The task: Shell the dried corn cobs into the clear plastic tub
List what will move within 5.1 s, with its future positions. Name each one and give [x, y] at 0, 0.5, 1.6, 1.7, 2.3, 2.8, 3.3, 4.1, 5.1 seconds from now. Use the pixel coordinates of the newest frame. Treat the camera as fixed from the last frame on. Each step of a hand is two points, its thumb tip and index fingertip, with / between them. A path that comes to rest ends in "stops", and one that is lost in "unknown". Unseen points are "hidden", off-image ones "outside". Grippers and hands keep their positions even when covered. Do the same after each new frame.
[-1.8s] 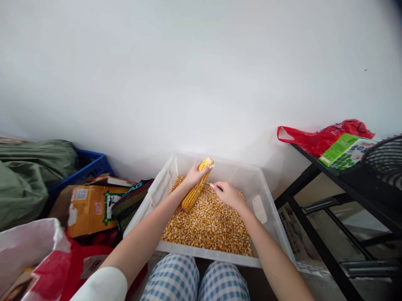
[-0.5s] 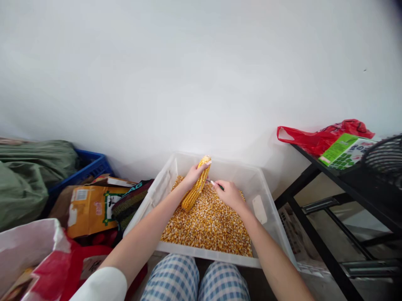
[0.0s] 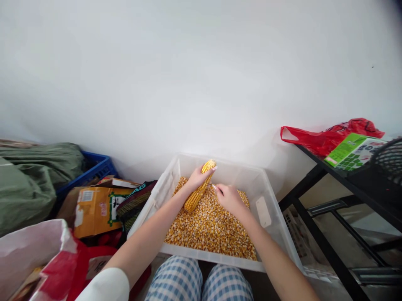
dried yellow corn cob: [206, 171] [212, 181] [207, 170] [207, 170] [206, 170] [207, 173] [212, 180] [207, 171] [208, 172]
left hand: [215, 169]/[214, 170] [221, 185]/[217, 181] [214, 167]/[214, 173] [214, 167]/[213, 173] [215, 168]/[214, 172] [217, 173]/[214, 173] [220, 184]/[216, 181] [214, 166]/[214, 173] [217, 170]/[216, 174]
right hand: [216, 188]/[215, 195] [216, 195]/[219, 202] [219, 185]/[216, 190] [219, 185]/[216, 190] [218, 186]/[217, 192] [216, 187]/[215, 196] [217, 192]/[222, 200] [218, 187]/[219, 194] [217, 186]/[216, 193]

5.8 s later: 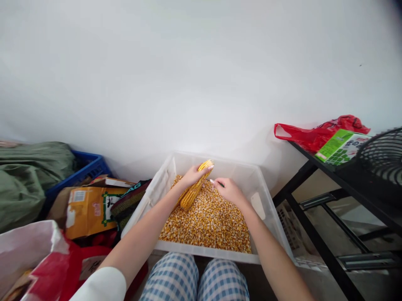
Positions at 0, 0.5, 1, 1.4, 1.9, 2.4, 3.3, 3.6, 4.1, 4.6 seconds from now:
dried yellow corn cob: [202, 170] [206, 176] [201, 168] [201, 168] [202, 172] [204, 172] [204, 171] [204, 171] [203, 172] [204, 178]
small metal shelling tool: [217, 182] [213, 191] [218, 181] [217, 181] [216, 184] [216, 188] [220, 178] [220, 179] [217, 182] [216, 187]
left hand: [211, 169]/[210, 171] [216, 180]/[212, 179] [208, 164]/[209, 170] [208, 164]/[209, 170] [212, 170]/[210, 174] [213, 172]/[211, 175] [208, 165]/[210, 172] [209, 166]/[210, 173] [211, 168]/[210, 173] [214, 180]/[209, 180]
right hand: [212, 184]/[213, 192] [209, 192]/[213, 200] [215, 180]/[213, 185] [215, 180]/[214, 186] [213, 183]/[213, 191] [212, 189]/[214, 196] [218, 178]/[218, 185] [218, 179]/[216, 185] [215, 180]/[214, 187] [215, 187]/[217, 195]

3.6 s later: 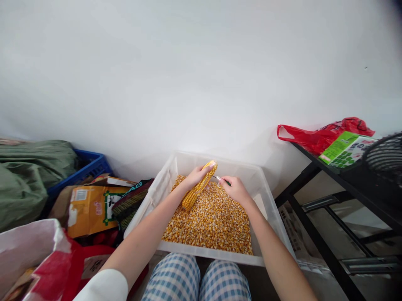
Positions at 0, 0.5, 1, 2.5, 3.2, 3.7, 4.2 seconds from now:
small metal shelling tool: [222, 180] [220, 182] [219, 188] [215, 195] [222, 180] [222, 182] [220, 182]
left hand: [212, 166]/[213, 173] [214, 169]/[213, 174] [217, 181]/[212, 181] [218, 176]/[213, 178] [212, 166]/[215, 174] stops
right hand: [221, 180]/[219, 186] [218, 181]/[217, 187] [217, 188]/[219, 195] [213, 194]/[217, 201] [220, 180]/[220, 187] stops

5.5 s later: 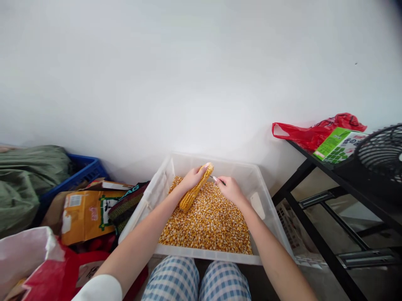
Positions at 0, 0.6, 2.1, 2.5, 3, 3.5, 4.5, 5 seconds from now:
dried yellow corn cob: [204, 173] [204, 175] [205, 173] [204, 174] [203, 176] [206, 182] [203, 174] [202, 175]
small metal shelling tool: [218, 180] [218, 184] [219, 179] [219, 179] [218, 183] [213, 193] [219, 179] [219, 180]
left hand: [208, 166]/[208, 174] [210, 172]/[209, 177] [208, 168]/[210, 174] [208, 170]/[209, 175] [211, 174]/[209, 178] [214, 182]/[208, 183] [209, 170]/[209, 174] [209, 171]/[208, 175]
right hand: [216, 179]/[215, 186] [215, 183]/[216, 190] [217, 178]/[217, 185] [217, 180]/[218, 187] [216, 182]/[217, 190] [212, 193]/[214, 199] [218, 179]/[216, 185] [218, 180]/[217, 186]

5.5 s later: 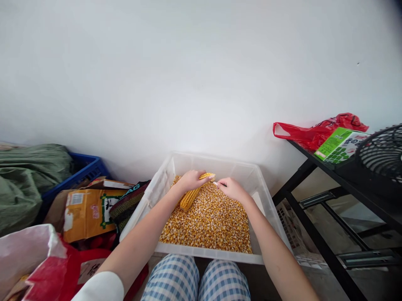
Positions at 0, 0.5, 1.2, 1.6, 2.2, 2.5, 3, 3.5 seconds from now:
left hand: [212, 178]/[206, 181] [213, 181]/[205, 183] [210, 173]/[205, 178] [209, 171]/[207, 175] [211, 175]/[205, 177] [212, 178]/[204, 178] [213, 188]/[205, 183] [203, 164]/[205, 173]
right hand: [217, 184]/[219, 192] [217, 188]/[218, 194] [212, 188]/[215, 195] [219, 177]/[218, 183] [218, 179]/[218, 188] [217, 182]/[218, 191] [217, 190]/[219, 197] [215, 191]/[218, 197]

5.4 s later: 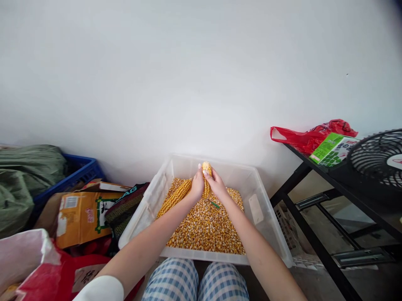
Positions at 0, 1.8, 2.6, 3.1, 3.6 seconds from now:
right hand: [208, 171]/[205, 165] [208, 174]/[203, 171] [204, 175]/[202, 171] [209, 172]/[201, 169] [207, 174]/[200, 174]

